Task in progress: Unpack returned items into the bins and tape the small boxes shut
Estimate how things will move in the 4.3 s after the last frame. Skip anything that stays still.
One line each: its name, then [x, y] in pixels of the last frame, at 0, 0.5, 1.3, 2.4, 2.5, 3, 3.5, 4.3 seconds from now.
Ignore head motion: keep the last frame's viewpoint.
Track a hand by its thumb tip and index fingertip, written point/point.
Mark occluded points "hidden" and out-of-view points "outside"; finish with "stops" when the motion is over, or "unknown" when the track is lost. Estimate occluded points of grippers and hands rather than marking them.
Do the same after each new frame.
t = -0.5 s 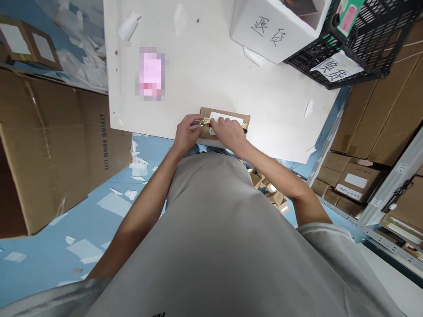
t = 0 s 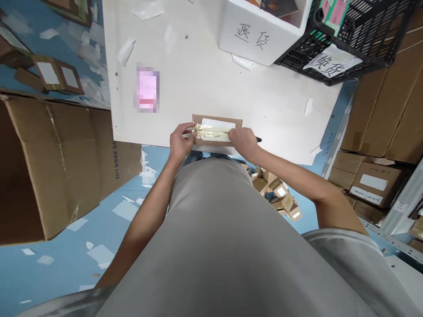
red and black utility knife: [248, 137] [265, 146] [250, 142] [211, 138] [205, 138] [200, 132] [202, 150] [213, 150]
left hand: [196, 135]/[196, 126] [202, 134]/[202, 127] [185, 128]/[183, 121] [203, 119]/[202, 115] [203, 119]/[202, 116] [202, 116]/[202, 114] [202, 116]/[201, 115] [200, 114]/[198, 111]
right hand: [232, 137]/[232, 139] [261, 144]/[255, 145] [245, 140]/[240, 139] [210, 138]/[212, 130] [205, 139]/[206, 133] [200, 135]/[200, 137] [203, 155]/[203, 155] [213, 153]/[210, 148]

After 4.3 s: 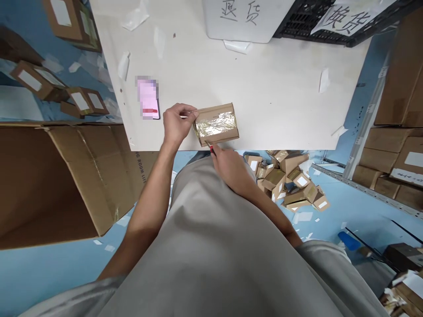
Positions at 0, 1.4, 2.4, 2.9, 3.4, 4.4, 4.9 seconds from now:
small taped cardboard box: [216, 125] [215, 125] [203, 123] [217, 127] [215, 131] [228, 116] [226, 120]
red and black utility knife: [211, 149] [240, 139] [258, 125] [264, 120] [273, 124] stops
left hand: [196, 113]/[194, 110] [234, 131]/[237, 117] [184, 131]/[185, 122] [194, 124]/[194, 132] unknown
right hand: [214, 152]/[211, 146] [242, 150]/[241, 146] unknown

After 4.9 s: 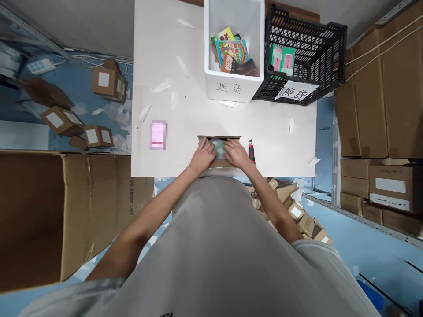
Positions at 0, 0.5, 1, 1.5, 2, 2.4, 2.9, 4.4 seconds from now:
green product box: [220, 149] [220, 149] [220, 149] [220, 149] [222, 149] [225, 149] [222, 140] [183, 106]
left hand: [212, 155]/[217, 155] [196, 152]/[205, 150] [208, 163]/[216, 162] [221, 160]/[225, 162] [212, 149]/[215, 144] [213, 153]/[216, 145] [208, 153]/[205, 136] [187, 136]/[186, 123]
right hand: [225, 152]/[224, 149] [240, 151]/[235, 144] [238, 155]/[228, 143] [230, 157]/[222, 149] [231, 155]/[224, 137] [230, 156]/[230, 129] [237, 141]/[240, 122] [185, 118]/[216, 89]

